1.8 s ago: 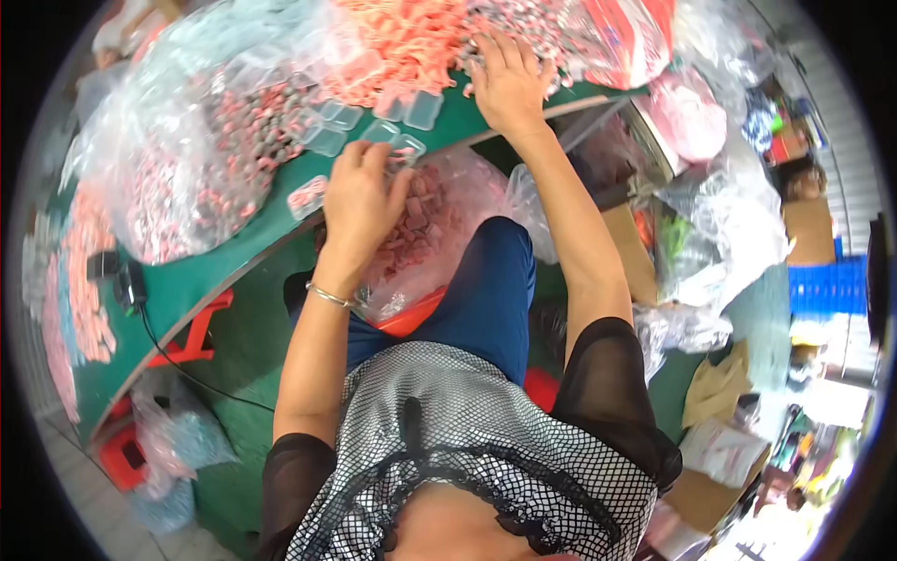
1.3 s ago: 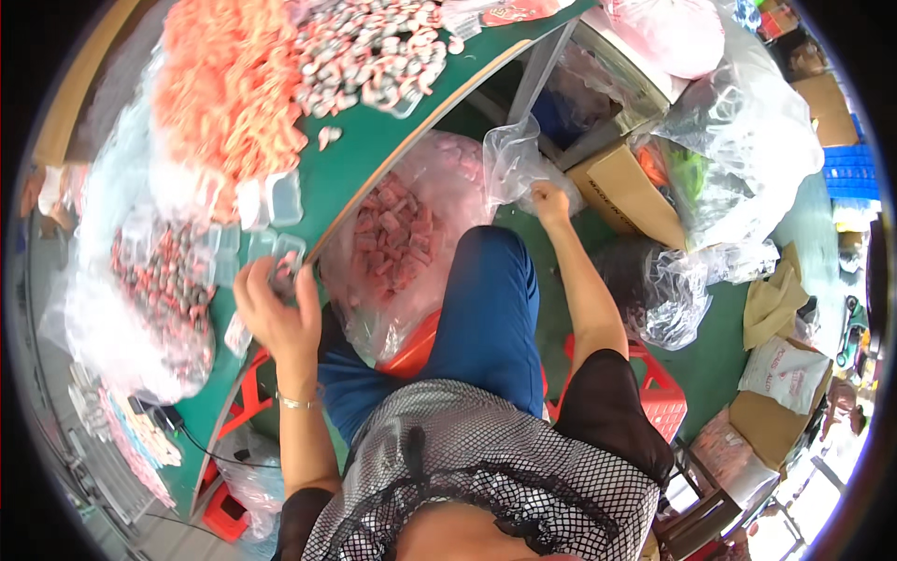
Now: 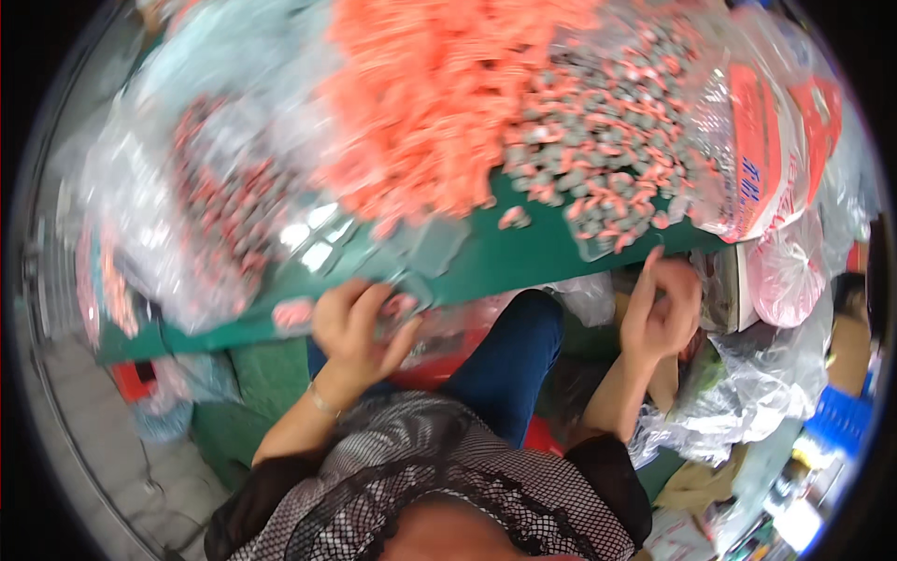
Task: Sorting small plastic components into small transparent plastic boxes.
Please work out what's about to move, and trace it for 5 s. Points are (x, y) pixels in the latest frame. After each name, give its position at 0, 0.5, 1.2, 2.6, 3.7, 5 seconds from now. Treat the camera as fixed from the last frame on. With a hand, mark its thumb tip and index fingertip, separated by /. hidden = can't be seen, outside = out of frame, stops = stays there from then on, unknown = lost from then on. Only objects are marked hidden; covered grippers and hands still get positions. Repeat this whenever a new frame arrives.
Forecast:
small clear plastic box: (398, 296) (407, 279) (409, 276) (395, 279) (411, 279) hidden
orange plastic clip: hidden hidden (491, 147) (397, 289) hidden hidden
left hand: (411, 318)/(384, 287) (425, 315)/(398, 285) (424, 309)/(398, 279) (414, 309)/(384, 290) (408, 291)/(388, 267) (454, 296)/(457, 284)
right hand: (650, 260)/(654, 262) (502, 181)/(489, 166) (491, 145)/(476, 130) (422, 282)/(401, 277) (425, 283)/(398, 268) (445, 236)/(446, 196)

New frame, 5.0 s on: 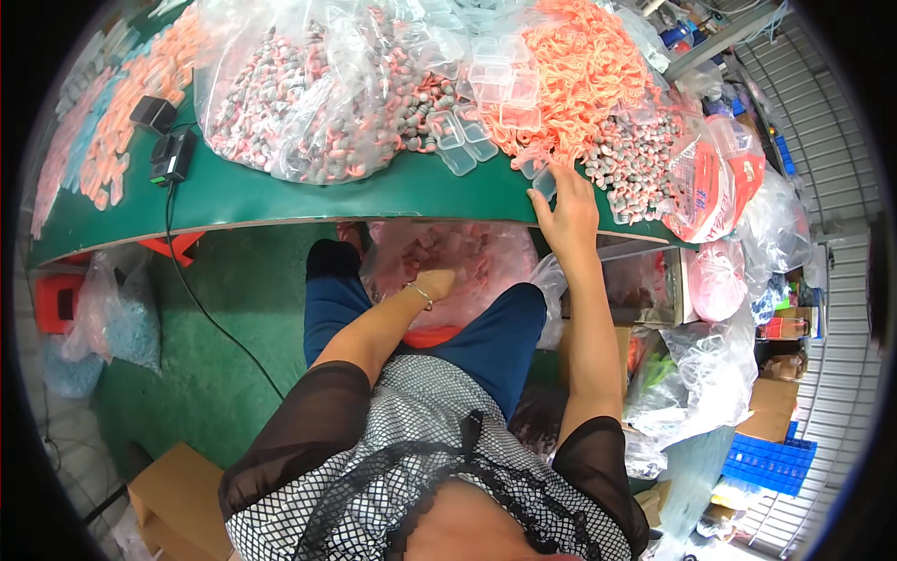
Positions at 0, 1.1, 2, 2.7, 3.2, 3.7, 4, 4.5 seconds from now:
small clear plastic box: (540, 174) (520, 189) (504, 188) stops
orange plastic clip: hidden (496, 176) (481, 182) (481, 182) (481, 182) (486, 179) (493, 171) (506, 203)
gray and orange earplug: hidden (590, 189) (555, 186) (530, 195) (512, 200) hidden hidden hidden
left hand: (456, 281)/(458, 274) (488, 177)/(485, 171) (435, 156)/(435, 145) (437, 173)/(442, 161) (507, 205)/(498, 197) (507, 214)/(501, 191) stops
right hand: (538, 191)/(555, 164) (538, 193)/(548, 183) (562, 192)/(563, 179) (537, 200)/(540, 187) (522, 205)/(521, 192) (516, 179)/(510, 167) (519, 171)/(514, 162) (527, 195)/(522, 187)

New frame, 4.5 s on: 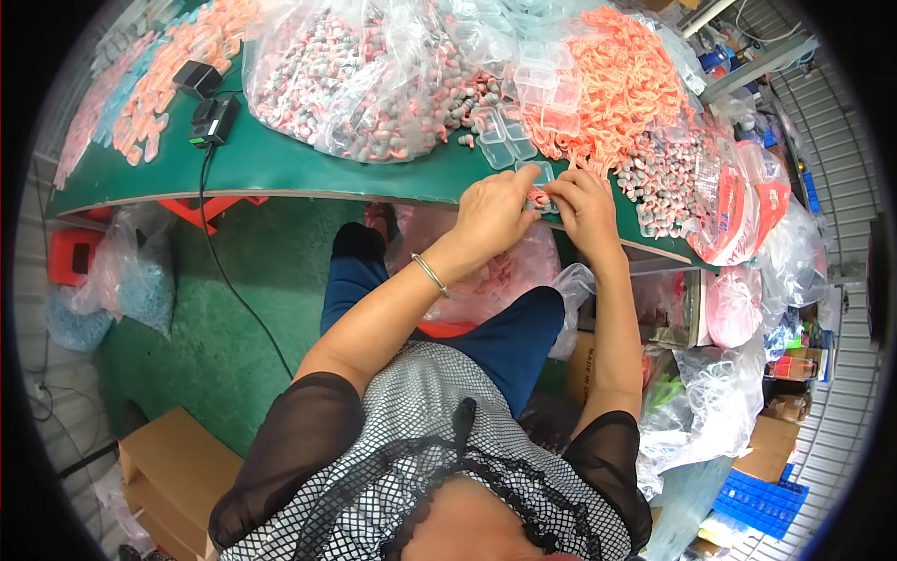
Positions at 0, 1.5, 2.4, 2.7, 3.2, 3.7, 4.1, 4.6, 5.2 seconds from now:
small clear plastic box: (540, 191) (540, 199) (453, 178) stops
small clear plastic box: (519, 140) (519, 140) (521, 157) (545, 184) (550, 186) stops
orange plastic clip: hidden hidden hidden hidden hidden hidden hidden (577, 155) (552, 193)
left hand: (534, 214)/(528, 192) (527, 205)/(523, 190) (470, 162)/(471, 142) (462, 144)/(467, 131) (525, 180)/(521, 171) (546, 197)/(538, 190) (541, 207)/(538, 186) (536, 211)/(540, 188) (535, 214)/(538, 185)
right hand: (556, 196)/(552, 188) (544, 207)/(549, 190) (536, 191)/(535, 180) (566, 211)/(561, 201) (623, 185)/(626, 176) (560, 201)/(567, 201) (559, 204)/(566, 205) (575, 163)/(582, 163) (567, 197)/(569, 188)

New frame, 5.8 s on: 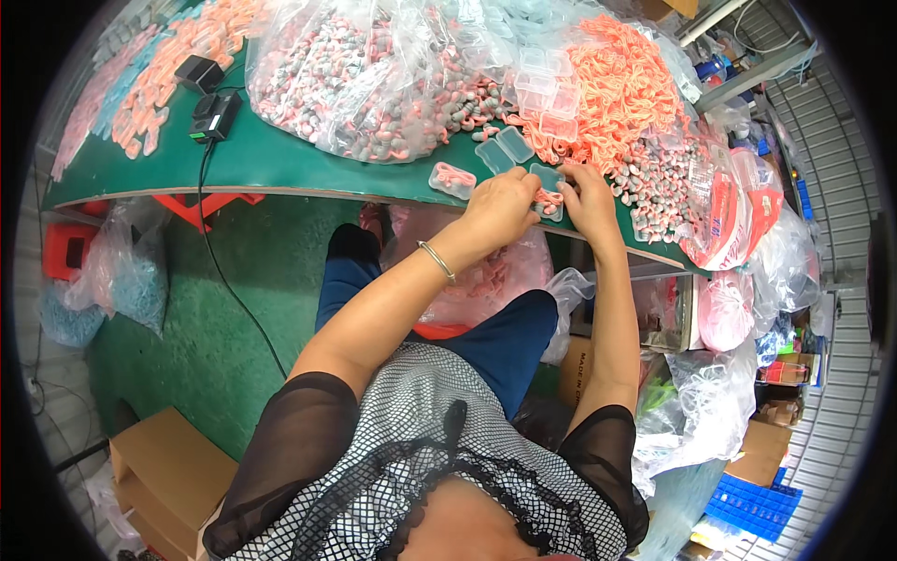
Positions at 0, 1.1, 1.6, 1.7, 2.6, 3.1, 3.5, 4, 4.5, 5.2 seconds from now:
small clear plastic box: (548, 194) (532, 198) (500, 182) (498, 183) (519, 184) stops
small clear plastic box: (505, 150) (505, 149) (545, 194) (546, 202) (563, 202) stops
left hand: (532, 216)/(533, 186) (524, 206)/(516, 191) (493, 190)/(496, 176) (491, 191)/(495, 179) (500, 141)/(503, 136) (513, 157)/(513, 156) (515, 168)/(520, 161) (555, 209)/(552, 204) (546, 219)/(554, 201) (545, 224)/(554, 201)
right hand: (563, 182)/(565, 168) (539, 175)/(528, 160) (541, 227)/(550, 198) (542, 230)/(549, 202) (587, 194)/(591, 179) (625, 202)/(628, 196) (614, 207)/(619, 205) (569, 220)/(571, 214) (581, 205)/(584, 200) (588, 182)/(589, 179)

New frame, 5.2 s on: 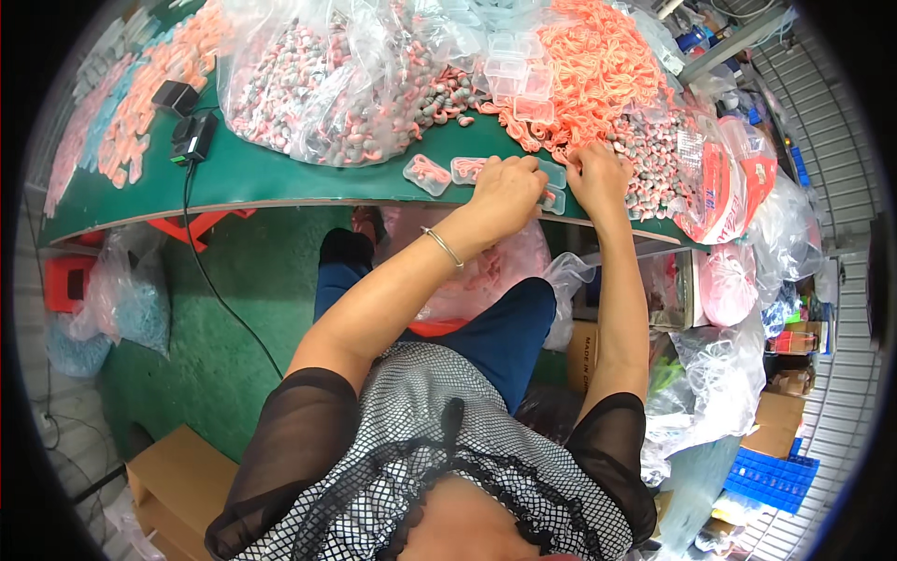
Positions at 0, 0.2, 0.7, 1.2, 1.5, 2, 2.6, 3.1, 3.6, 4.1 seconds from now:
small clear plastic box: (552, 188) (551, 188) (550, 188) (553, 189) (552, 188) (552, 196) (553, 191) (544, 190) (534, 186) (533, 188)
orange plastic clip: (570, 156) (566, 167) (549, 192) (560, 187) (553, 192) (552, 193) hidden hidden (533, 179) (537, 179)
left hand: (532, 211)/(539, 187) (534, 209)/(546, 169) (532, 211)/(541, 187) (534, 208)/(547, 175) (533, 207)/(550, 174) (535, 208)/(547, 164) (537, 199)/(538, 184) (529, 196)/(530, 181) (515, 200)/(526, 165) (516, 201)/(527, 170)
right hand: (573, 164)/(574, 161) (574, 174)/(578, 173) (560, 190)/(559, 187) (563, 181)/(565, 166) (566, 177)/(568, 161) (572, 193)/(570, 183) (555, 202)/(557, 179) (543, 201)/(550, 176) (533, 203)/(546, 165) (541, 204)/(551, 175)

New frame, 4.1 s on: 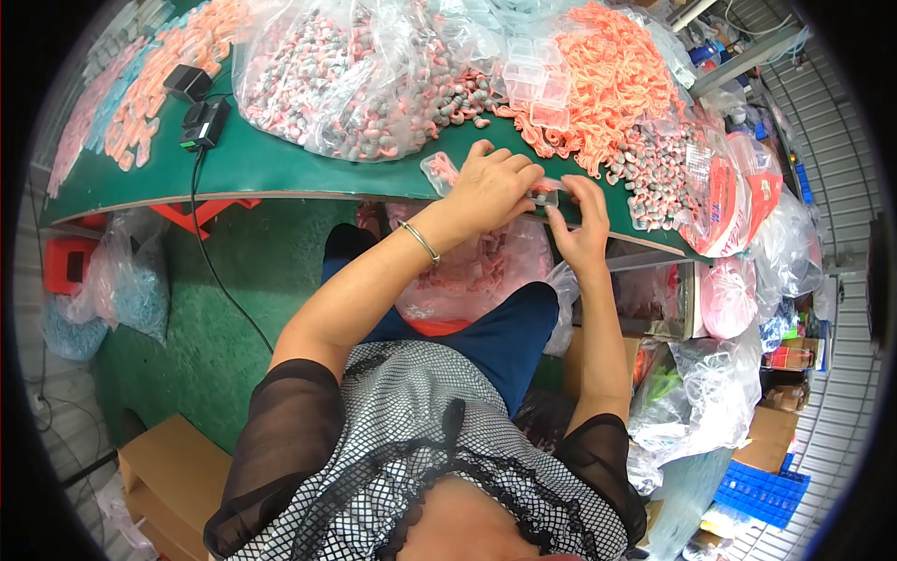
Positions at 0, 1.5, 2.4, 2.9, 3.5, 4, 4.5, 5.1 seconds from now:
small clear plastic box: (544, 194) (539, 189) (545, 187) (530, 186) (515, 183) stops
small clear plastic box: hidden hidden hidden hidden (573, 168) (568, 193) (577, 189) (563, 181)
orange plastic clip: hidden hidden hidden hidden hidden (508, 131) (509, 133) (526, 149)
left hand: (526, 206)/(539, 175) (533, 205)/(543, 178) (524, 193)/(528, 178) (516, 200)/(528, 174) (508, 177)/(511, 156) (473, 135)/(482, 123) (496, 129)/(498, 122) (531, 158)/(531, 152)
right hand: (550, 209)/(562, 181) (573, 200)/(579, 200) (542, 198)/(549, 178) (561, 146)/(565, 127) (585, 185)/(585, 178) (586, 210)/(584, 196) (584, 212)/(591, 208) (566, 191)/(574, 189)

